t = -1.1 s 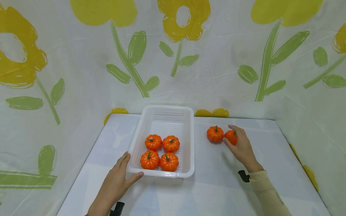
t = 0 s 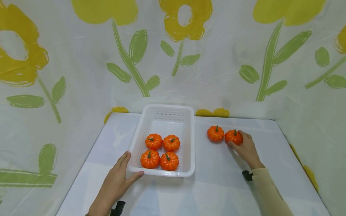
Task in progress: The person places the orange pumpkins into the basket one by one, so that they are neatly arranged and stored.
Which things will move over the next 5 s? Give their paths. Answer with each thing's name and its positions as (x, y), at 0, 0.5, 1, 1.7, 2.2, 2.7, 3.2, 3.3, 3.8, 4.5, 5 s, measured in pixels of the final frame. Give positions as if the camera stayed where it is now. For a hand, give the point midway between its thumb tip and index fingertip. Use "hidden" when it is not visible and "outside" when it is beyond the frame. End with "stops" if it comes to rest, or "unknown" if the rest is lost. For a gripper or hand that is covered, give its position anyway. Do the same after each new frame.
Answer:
small orange pumpkin: (234, 137) (234, 133) (222, 129) (199, 124) (190, 119) (174, 117) (161, 116) (160, 117) (159, 120) (159, 126) (158, 126)
right hand: (234, 137) (234, 133) (222, 128) (199, 125) (188, 119) (172, 116) (160, 116) (159, 116) (158, 120) (157, 125) (157, 125)

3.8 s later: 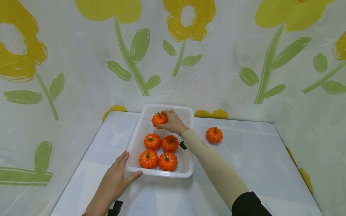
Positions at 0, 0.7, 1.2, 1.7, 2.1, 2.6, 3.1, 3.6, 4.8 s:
right hand: (157, 120) (156, 125) (156, 125) (157, 121) (161, 118) (180, 117) (201, 122) (215, 130) (213, 130)

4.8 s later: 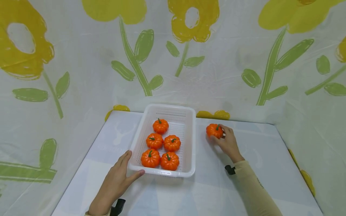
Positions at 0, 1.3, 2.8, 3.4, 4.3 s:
small orange pumpkin: (215, 131) (194, 115) (176, 125) stops
right hand: (215, 131) (194, 116) (173, 126) (174, 126) (191, 127)

